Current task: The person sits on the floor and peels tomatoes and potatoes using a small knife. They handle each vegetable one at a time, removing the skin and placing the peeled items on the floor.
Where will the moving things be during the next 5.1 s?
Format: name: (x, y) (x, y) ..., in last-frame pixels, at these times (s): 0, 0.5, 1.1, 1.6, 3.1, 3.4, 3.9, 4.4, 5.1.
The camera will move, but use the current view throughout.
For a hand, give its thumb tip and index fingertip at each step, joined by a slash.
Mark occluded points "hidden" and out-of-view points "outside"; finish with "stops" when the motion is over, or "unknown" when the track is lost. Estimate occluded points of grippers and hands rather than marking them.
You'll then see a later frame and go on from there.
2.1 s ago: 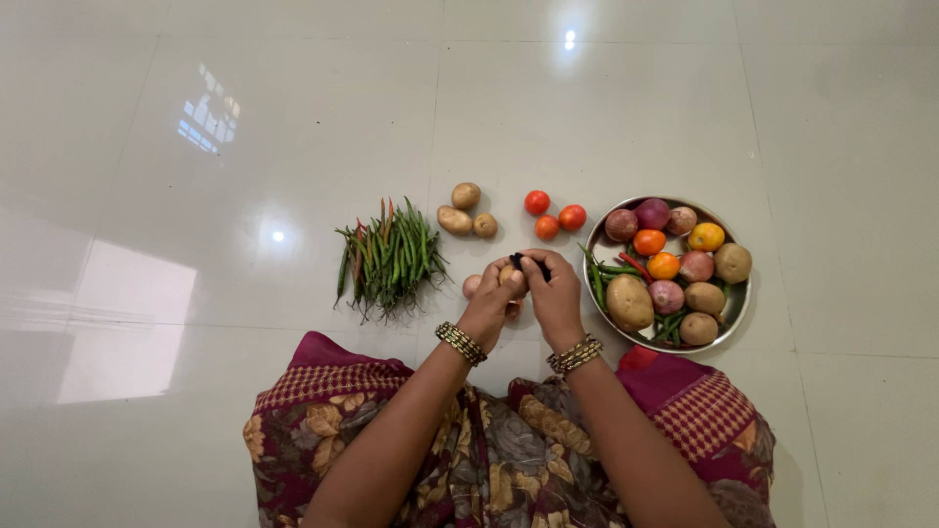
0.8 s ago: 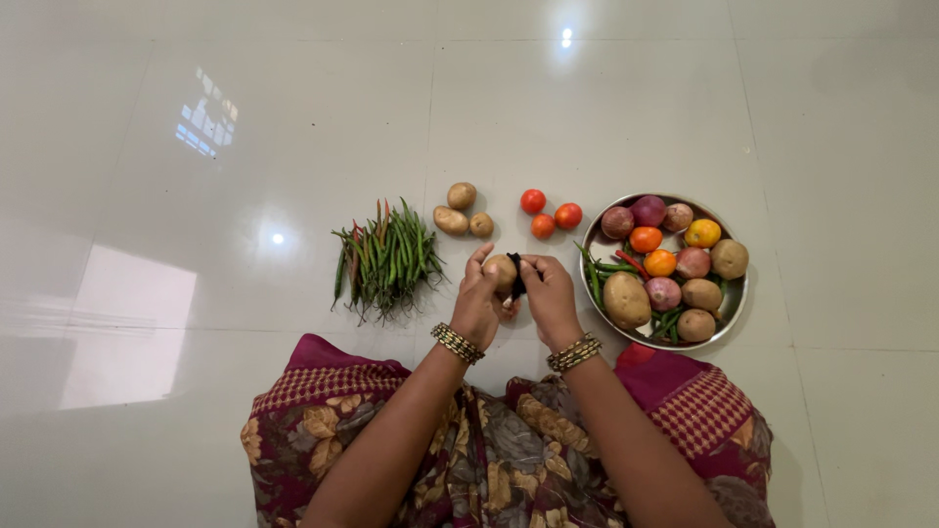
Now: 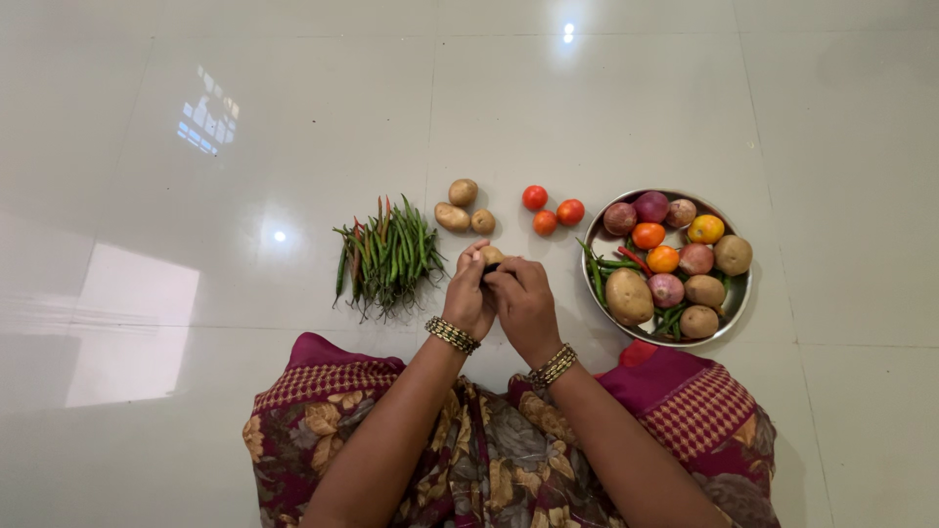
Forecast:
small brown potato: (489, 260) (513, 274) (489, 260) (506, 273) (491, 268) (487, 265) (513, 279) (481, 263) (495, 240)
small black peeling tool: (491, 268) (523, 266) (486, 275) (522, 270) (507, 268) (488, 274) (527, 268) (483, 282) (564, 249)
left hand: (475, 252)/(488, 241) (511, 267)/(516, 255) (468, 249)/(485, 240) (509, 265)/(511, 262) (490, 258)/(495, 251) (478, 255)/(486, 249) (511, 266)/(516, 258) (461, 253)/(481, 244) (512, 255)/(491, 226)
right hand: (496, 286)/(493, 277) (529, 254)/(519, 253) (494, 290)/(487, 281) (525, 257)/(521, 253) (508, 276)/(510, 267) (491, 289)/(488, 281) (531, 257)/(524, 256) (491, 290)/(492, 281) (573, 239)/(573, 226)

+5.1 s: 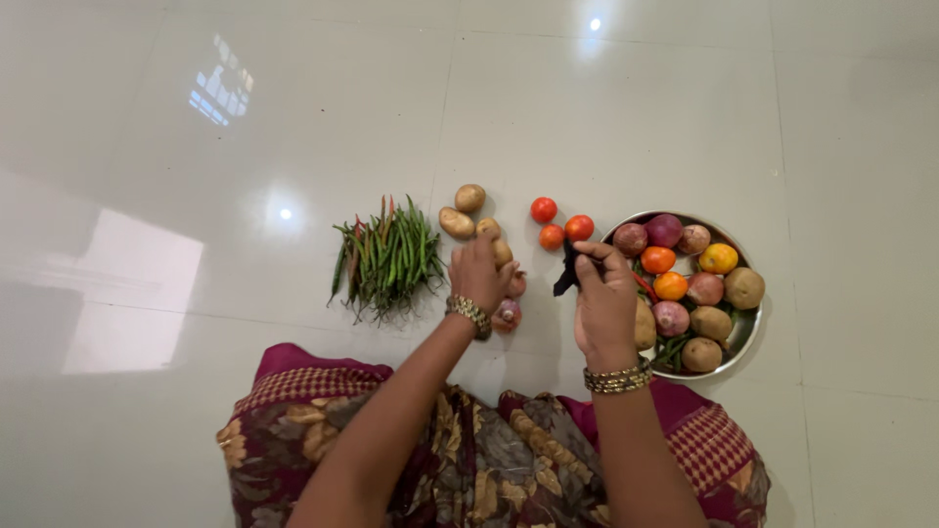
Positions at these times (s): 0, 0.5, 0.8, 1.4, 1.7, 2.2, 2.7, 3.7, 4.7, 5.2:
small brown potato: (499, 254) (510, 201) (508, 207) (504, 226) stops
small black peeling tool: (569, 270) (568, 258) (542, 272) (569, 284) (621, 284) (692, 285) hidden hidden (672, 266) (672, 269)
yellow-orange tomato: (671, 286) (671, 286) (671, 286) (671, 286) (671, 286) (671, 286) (671, 286) hidden (658, 266) (655, 270)
left hand: (516, 268)/(496, 237) (519, 217)/(513, 189) (510, 232)/(505, 195) (487, 357)/(488, 323) (478, 367)/(478, 330) (477, 362)/(473, 329) (477, 360)/(473, 330) (479, 369)/(473, 338) (479, 384)/(466, 365) (503, 388)/(489, 372)
right hand: (580, 260)/(580, 247) (573, 252)/(575, 239) (543, 266)/(537, 257) (546, 288)/(560, 282) (690, 299)/(701, 294) (698, 283)/(694, 261) (717, 319)/(725, 323) (668, 276)/(674, 269) (633, 271)/(668, 251) (634, 271)/(668, 251)

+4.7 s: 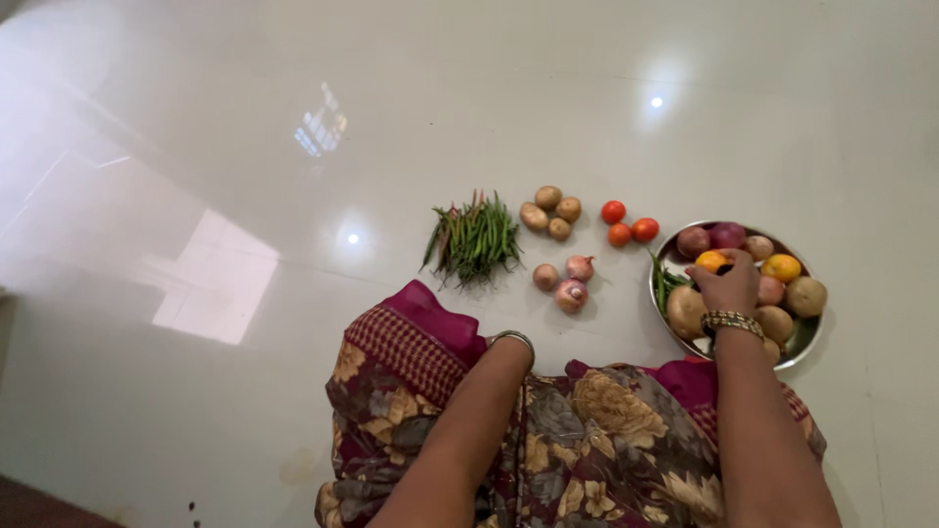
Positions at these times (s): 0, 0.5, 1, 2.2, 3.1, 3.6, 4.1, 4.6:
small black peeling tool: (725, 268) (725, 267) (698, 275) hidden hidden (610, 296) hidden hidden
yellow-orange tomato: (712, 263) (710, 261) (682, 266) (586, 297) (590, 308) (592, 313) (567, 279) (584, 292)
left hand: (529, 359)/(517, 344) (551, 366)/(537, 353) (548, 349)/(534, 336) (575, 275)/(592, 283) (562, 287)/(586, 289) (592, 292)/(589, 297) (566, 263)/(565, 271) (582, 277)/(577, 283)
right hand: (686, 270)/(722, 255) (687, 266)/(723, 251) (664, 277)/(687, 255) (591, 289)/(585, 275) (580, 297)/(575, 280) (607, 296)/(595, 294) (557, 354)/(553, 356) (536, 331)/(534, 329)

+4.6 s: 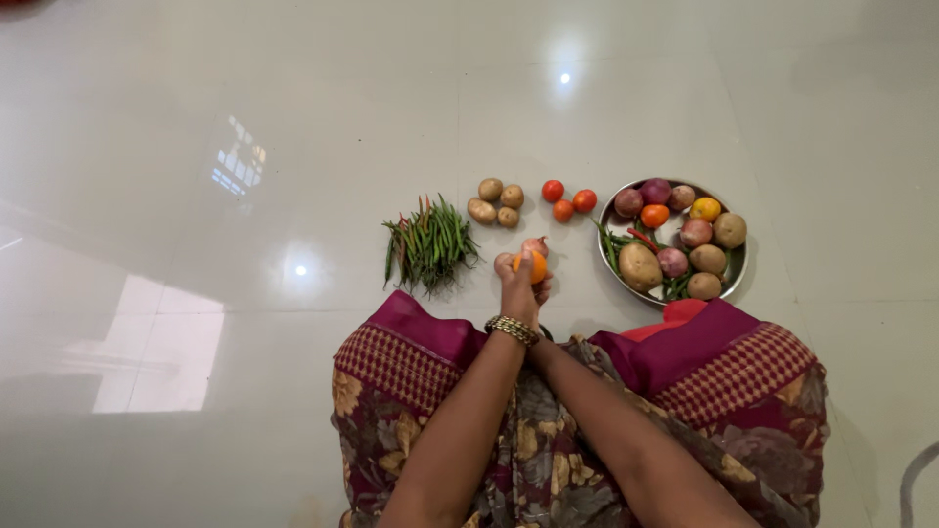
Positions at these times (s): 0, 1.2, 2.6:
small black peeling tool: hidden (559, 313) (524, 247)
yellow-orange tomato: (530, 267) (527, 250) (519, 242)
left hand: (525, 253)/(522, 260) (515, 240)/(523, 234) (508, 237)/(526, 231)
right hand: (498, 313)/(496, 312) (549, 295)/(548, 296) (522, 252)/(521, 228)

